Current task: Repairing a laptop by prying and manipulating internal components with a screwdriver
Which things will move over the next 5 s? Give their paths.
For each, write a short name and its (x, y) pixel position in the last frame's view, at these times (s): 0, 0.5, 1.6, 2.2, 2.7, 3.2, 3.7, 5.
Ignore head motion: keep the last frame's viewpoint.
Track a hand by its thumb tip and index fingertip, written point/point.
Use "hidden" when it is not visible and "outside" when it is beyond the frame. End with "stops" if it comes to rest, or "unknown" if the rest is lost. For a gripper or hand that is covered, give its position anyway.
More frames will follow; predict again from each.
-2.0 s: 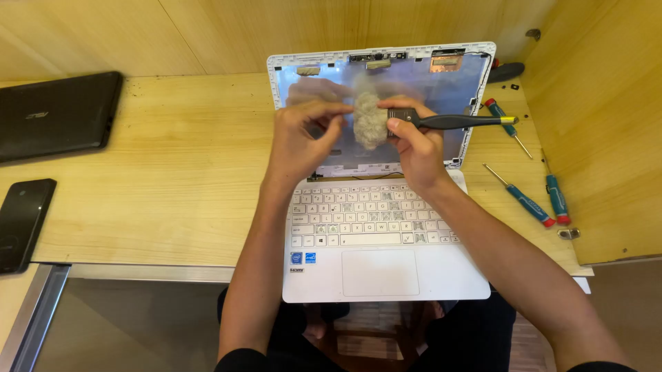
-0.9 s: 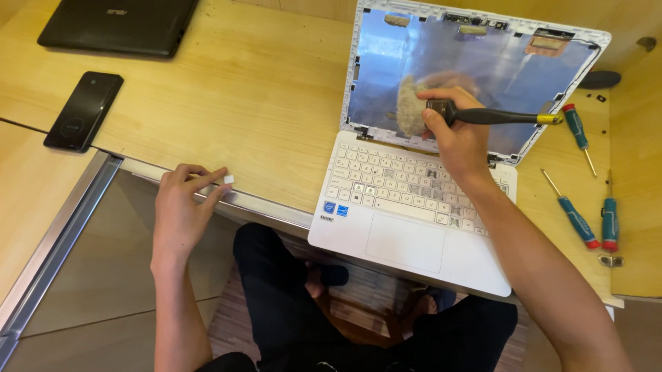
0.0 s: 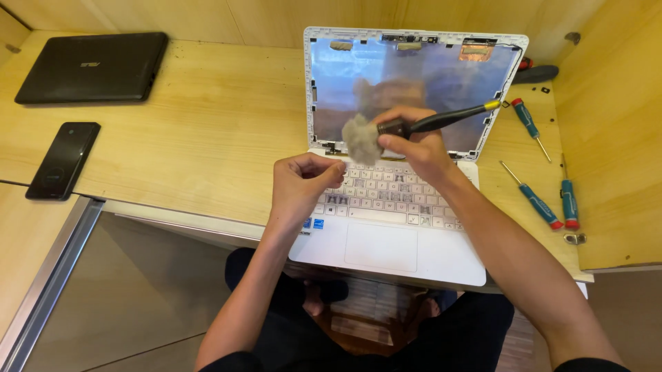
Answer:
black-handled dusting brush: (414, 126) (395, 137) (390, 139) (389, 140) (388, 139) (384, 141) (383, 142) (395, 135)
small white keycap: (342, 163) (359, 183) hidden hidden hidden hidden hidden hidden
left hand: (345, 170)/(343, 165) (353, 186)/(358, 181) (364, 200)/(359, 184) (363, 203)/(359, 183) (359, 192)/(356, 182) (356, 195)/(356, 180) (355, 195)/(353, 174) (370, 191)/(366, 181)
right hand: (375, 141)/(370, 126) (367, 133)/(372, 121) (364, 136)/(366, 124) (364, 138)/(366, 125) (364, 139)/(366, 125) (361, 139)/(362, 128) (361, 140)/(362, 129) (368, 131)/(372, 119)

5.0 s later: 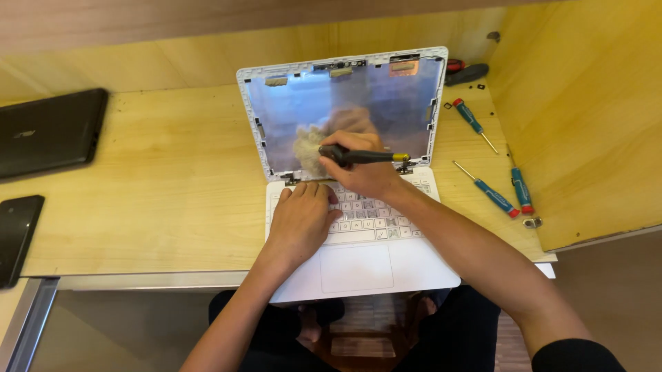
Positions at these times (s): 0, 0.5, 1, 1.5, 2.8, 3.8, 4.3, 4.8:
black-handled dusting brush: (345, 156) (344, 159) (349, 153) (356, 160) (367, 153) (369, 149) (363, 157) (366, 157)
small white keycap: hidden hidden (327, 175) (313, 163) hidden hidden (315, 170) (316, 170)
left hand: (336, 213)/(330, 203) (340, 213)/(337, 209) (330, 181)/(321, 178) (317, 164)/(307, 164) (331, 184)/(325, 168) (325, 179)/(316, 168) (320, 172)/(318, 167) (319, 171)/(320, 164)
right hand: (319, 157)/(320, 146) (319, 159)/(321, 149) (324, 159)/(316, 145) (329, 162)/(321, 148) (335, 169)/(339, 164) (335, 163)/(331, 158) stops

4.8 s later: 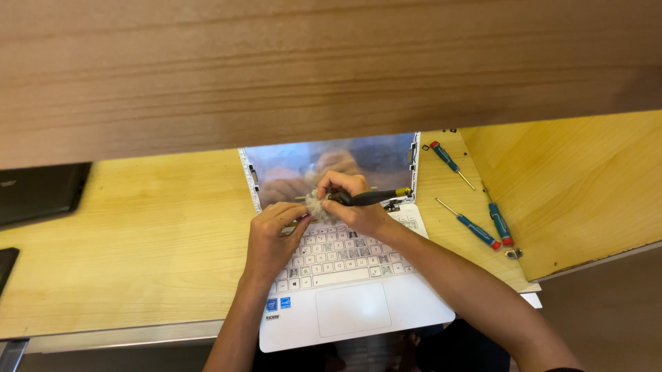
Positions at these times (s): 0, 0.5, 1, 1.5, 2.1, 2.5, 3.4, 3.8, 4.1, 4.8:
small white keycap: (308, 214) (307, 215) (307, 215) (309, 220) (303, 208) (304, 209) (323, 241) (306, 212) (279, 202) (323, 236)
left hand: (311, 215)/(312, 209) (311, 214)/(310, 212) (310, 215)/(308, 214) (314, 220)/(307, 220) (305, 211)/(306, 201) (305, 216)/(303, 205) (324, 249)/(315, 240) (314, 215)/(308, 219) (278, 205)/(276, 210) (324, 244)/(320, 243)
right hand: (321, 205)/(320, 201) (321, 204)/(320, 200) (320, 207)/(321, 203) (319, 209)/(319, 208) (317, 214)/(316, 203) (318, 210)/(312, 205) (326, 192)/(322, 185) (322, 206)/(319, 201) (311, 225)/(312, 222) (335, 196)/(334, 200)

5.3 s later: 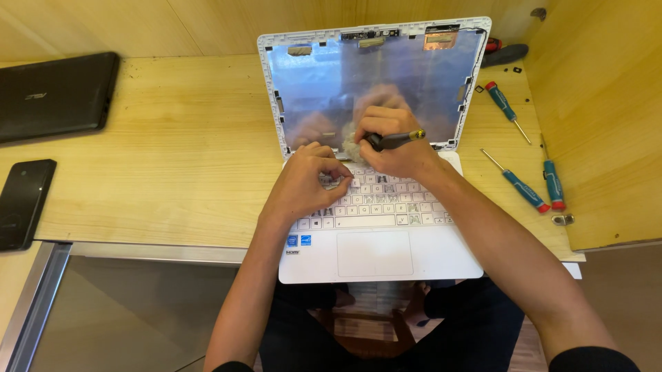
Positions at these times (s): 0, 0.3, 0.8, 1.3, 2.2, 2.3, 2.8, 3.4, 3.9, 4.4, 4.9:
black-handled dusting brush: (381, 142) (380, 143) (382, 142) (378, 143) (375, 147) (374, 145) (373, 147) (366, 184) (364, 165) (357, 156) (361, 161)
small white keycap: (353, 179) (358, 181) (354, 187) hidden hidden hidden hidden (318, 172) (318, 172) (320, 171) (326, 175)
left hand: (349, 183)/(348, 180) (356, 191)/(355, 179) (352, 198)/(353, 184) (352, 197)/(351, 194) (360, 206)/(352, 192) (361, 203)/(356, 189) (364, 195)/(354, 185) (323, 176)/(320, 174) (323, 176)/(320, 174) (324, 175)/(321, 175) (327, 178)/(327, 174)
right hand: (362, 140)/(360, 143) (362, 141)/(360, 143) (361, 141)/(361, 145) (360, 145)/(363, 143) (356, 148)/(357, 149) (356, 148)/(358, 148) (356, 149)/(357, 148) (356, 205)/(355, 199) (358, 175)/(360, 171) (351, 169)/(357, 167) (345, 181)/(348, 179)

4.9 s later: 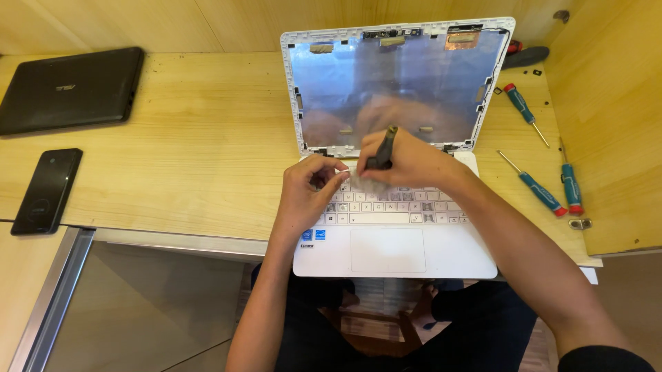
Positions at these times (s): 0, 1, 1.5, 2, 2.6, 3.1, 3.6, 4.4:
black-handled dusting brush: (380, 159) (389, 172) (386, 163) (385, 134) (385, 136) (385, 137) (384, 135) (391, 128)
small white keycap: (344, 172) (342, 166) (342, 168) (364, 186) (386, 180) hidden hidden hidden
left hand: (346, 175)/(345, 171) (343, 168)/(347, 166) (344, 169)/(348, 167) (358, 188)/(361, 184) (380, 185)/(382, 180) (381, 189)/(378, 185) (399, 215)/(380, 187) (377, 214)/(381, 186)
right hand: (363, 178)/(366, 177) (377, 201)/(375, 199) (376, 188)/(374, 186) (386, 138)/(389, 134) (378, 138)/(385, 132) (378, 139)/(383, 132) (377, 140)/(381, 131) (373, 136)/(377, 129)

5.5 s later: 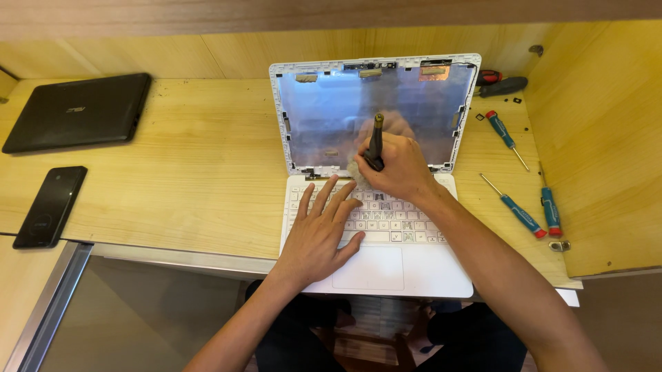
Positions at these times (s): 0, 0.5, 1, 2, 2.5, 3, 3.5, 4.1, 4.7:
black-handled dusting brush: (373, 154) (373, 154) (372, 154) (372, 153) (371, 153) (376, 152) (368, 159) (374, 185) (371, 193)
left hand: (362, 235)/(359, 206) (360, 231)/(361, 207) (356, 230)/(365, 206) (356, 231)/(364, 203) (360, 231)/(366, 201) (376, 212)/(366, 200) (341, 177)/(335, 173) (345, 182)/(337, 180) (345, 181)/(339, 178)
right hand: (358, 158)/(362, 155) (358, 159)/(363, 155) (358, 159)/(362, 156) (358, 160)/(364, 157) (358, 159)/(362, 157) (361, 153)/(365, 151) (356, 186)/(358, 177) (371, 191)/(373, 179) (374, 199)/(370, 187)

